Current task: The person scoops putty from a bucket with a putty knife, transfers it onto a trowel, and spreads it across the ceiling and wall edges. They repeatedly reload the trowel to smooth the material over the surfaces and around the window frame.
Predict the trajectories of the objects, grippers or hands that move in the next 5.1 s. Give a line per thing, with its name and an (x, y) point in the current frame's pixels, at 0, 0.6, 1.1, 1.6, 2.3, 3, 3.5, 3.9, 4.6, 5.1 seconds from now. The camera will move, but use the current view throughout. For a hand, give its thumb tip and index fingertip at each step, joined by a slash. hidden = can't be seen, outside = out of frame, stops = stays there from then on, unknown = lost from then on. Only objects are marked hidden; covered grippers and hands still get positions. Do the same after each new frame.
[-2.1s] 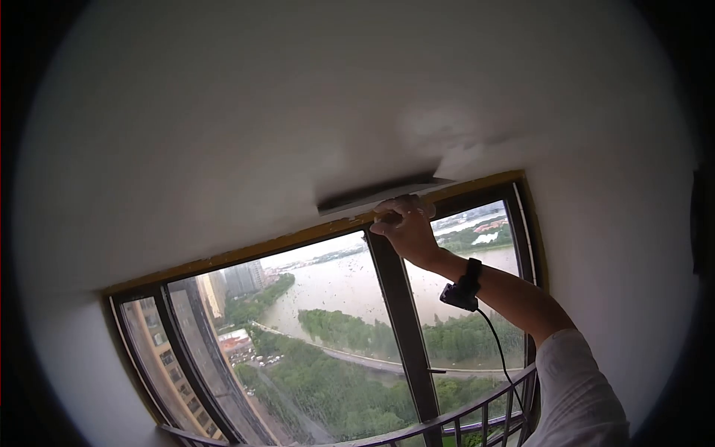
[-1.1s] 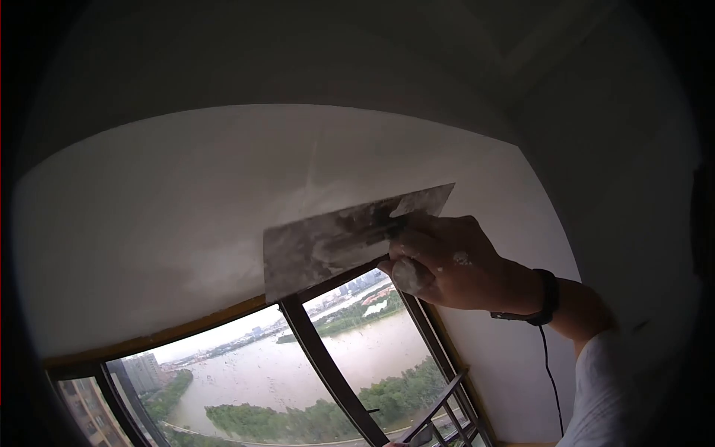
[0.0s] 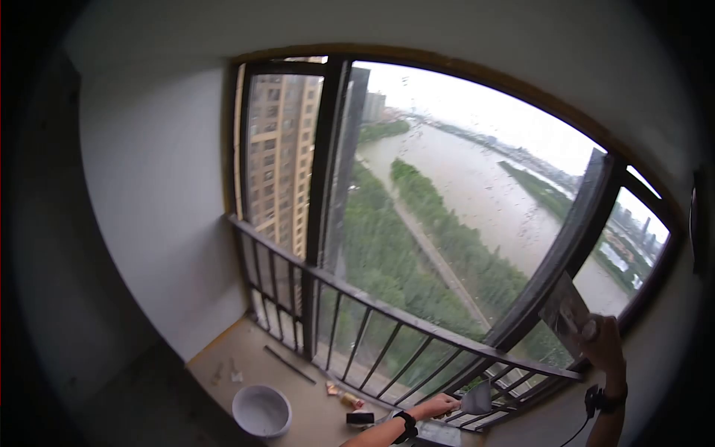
rectangular steel trowel: (567, 316) (503, 402) (513, 378) (449, 427) (425, 426) (261, 386) (270, 420) (262, 404) (251, 323) (368, 342)
black-handled putty knife: (471, 401) (457, 421) (480, 422) outside outside outside outside (230, 433) (234, 346) (315, 318)
left hand: (460, 404)/(451, 413) (441, 424)/(443, 425) (470, 427)/(467, 440) outside outside outside outside (222, 441)/outside (220, 345)/(227, 361) (289, 317)/(296, 333)
right hand: (573, 337)/(585, 328) (520, 392)/(520, 394) (531, 357)/(522, 377) (480, 433)/(488, 430) (442, 427)/(446, 422) (255, 379)/(260, 378) (269, 420)/(273, 420) (265, 401)/(268, 401) (270, 316)/(263, 311) (378, 347)/(381, 339)

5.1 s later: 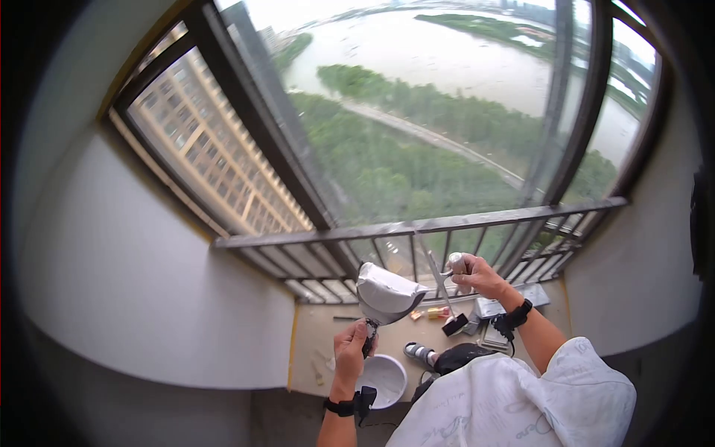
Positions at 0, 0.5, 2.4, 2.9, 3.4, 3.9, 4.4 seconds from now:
rectangular steel trowel: (440, 279) (565, 303) hidden hidden hidden hidden hidden
black-handled putty knife: (383, 302) (568, 281) hidden hidden (588, 394) (589, 332) (595, 377)
left hand: (362, 323)/(377, 329) (545, 297)/(554, 286) unknown
right hand: (453, 279)/(450, 269) (565, 294)/(561, 291) unknown

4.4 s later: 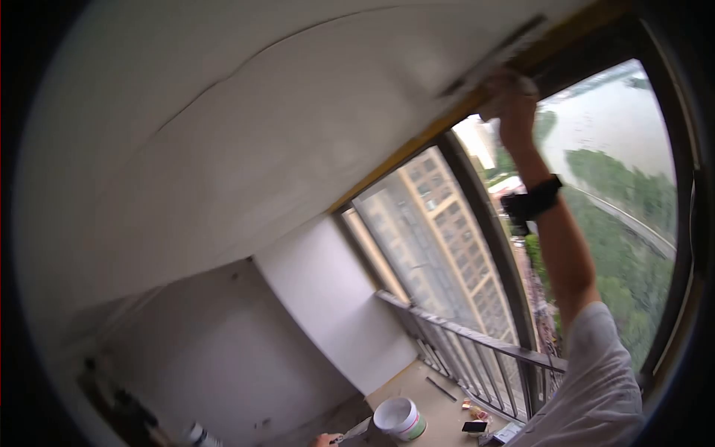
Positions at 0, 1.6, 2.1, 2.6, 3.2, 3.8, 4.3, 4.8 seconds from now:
rectangular steel trowel: (494, 65) hidden hidden hidden (109, 315) (84, 256) (117, 273) (201, 275)
black-handled putty knife: (355, 430) hidden hidden hidden outside outside outside outside

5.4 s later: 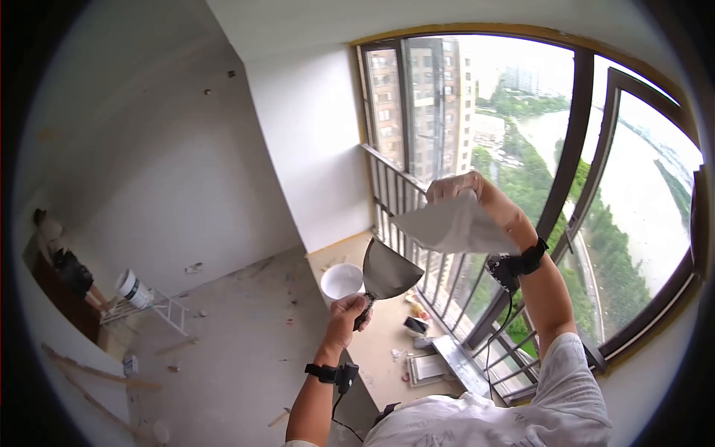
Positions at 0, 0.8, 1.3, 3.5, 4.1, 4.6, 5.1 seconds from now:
rectangular steel trowel: (456, 226) (496, 277) (520, 254) hidden hidden outside (299, 270)
black-handled putty knife: (383, 279) (446, 273) (469, 270) hidden hidden (236, 382) (240, 387)
left hand: (364, 297)/(371, 304) (427, 293)/(433, 300) (447, 279)/(448, 286) unknown
right hand: (449, 216)/(442, 197) (505, 263)/(502, 260) (519, 265)/(521, 258) unknown

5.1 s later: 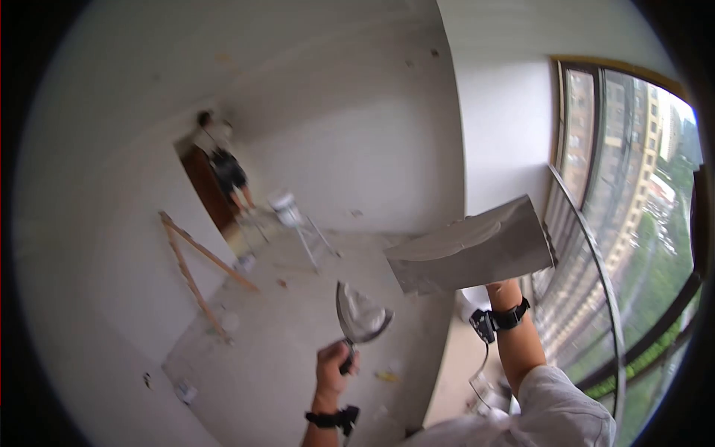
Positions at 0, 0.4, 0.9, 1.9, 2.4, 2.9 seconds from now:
rectangular steel trowel: (471, 253) (521, 321) (613, 356) (560, 441) outside outside
black-handled putty knife: (359, 322) (472, 320) (603, 306) (497, 332) (510, 338) (547, 346)
left hand: (342, 343)/(353, 353) (450, 326)/(450, 338) (591, 323)/(589, 323) (491, 326)/(495, 326) (502, 329)/(509, 330) (539, 340)/(543, 340)
right hand: (464, 251)/(462, 240) (517, 317)/(524, 311) (619, 352)/(613, 344) (571, 445)/(569, 430) outside/(546, 442) outside

